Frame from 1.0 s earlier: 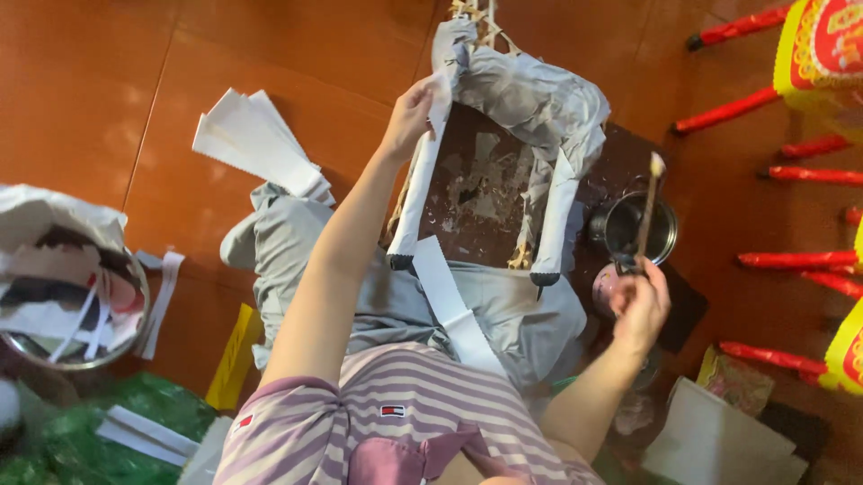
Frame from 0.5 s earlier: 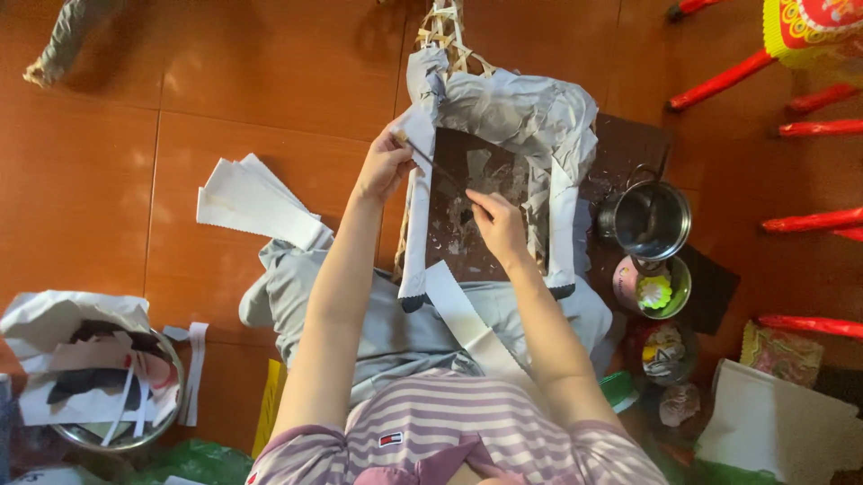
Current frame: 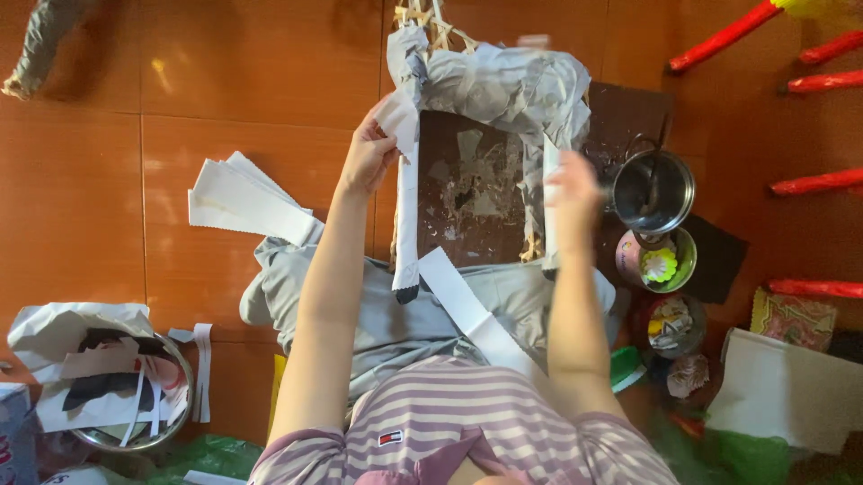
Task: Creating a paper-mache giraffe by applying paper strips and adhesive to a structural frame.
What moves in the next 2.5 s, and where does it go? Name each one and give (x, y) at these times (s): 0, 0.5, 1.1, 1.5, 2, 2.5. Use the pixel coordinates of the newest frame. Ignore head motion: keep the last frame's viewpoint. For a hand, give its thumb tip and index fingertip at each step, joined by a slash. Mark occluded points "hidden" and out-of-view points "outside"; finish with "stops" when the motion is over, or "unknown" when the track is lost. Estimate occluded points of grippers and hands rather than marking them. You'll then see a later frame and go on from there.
paper-mache giraffe frame: (488, 89) (485, 87) (482, 80) (477, 76) (483, 79) (469, 98)
wooden glue brush: (591, 186) (646, 215) stops
white paper strip: (398, 121) (428, 125) (426, 121) (403, 124) (407, 127) hidden
left hand: (398, 137)/(393, 94) (404, 113)/(396, 89) (399, 119)/(387, 104) (412, 133)/(392, 118) (391, 144)/(368, 119) (403, 133)/(386, 101)
right hand: (564, 180)/(563, 153) (535, 194)/(534, 190) (420, 138)/(419, 146) (418, 125)/(415, 124) (415, 107)/(395, 107) (389, 236)/(380, 229)

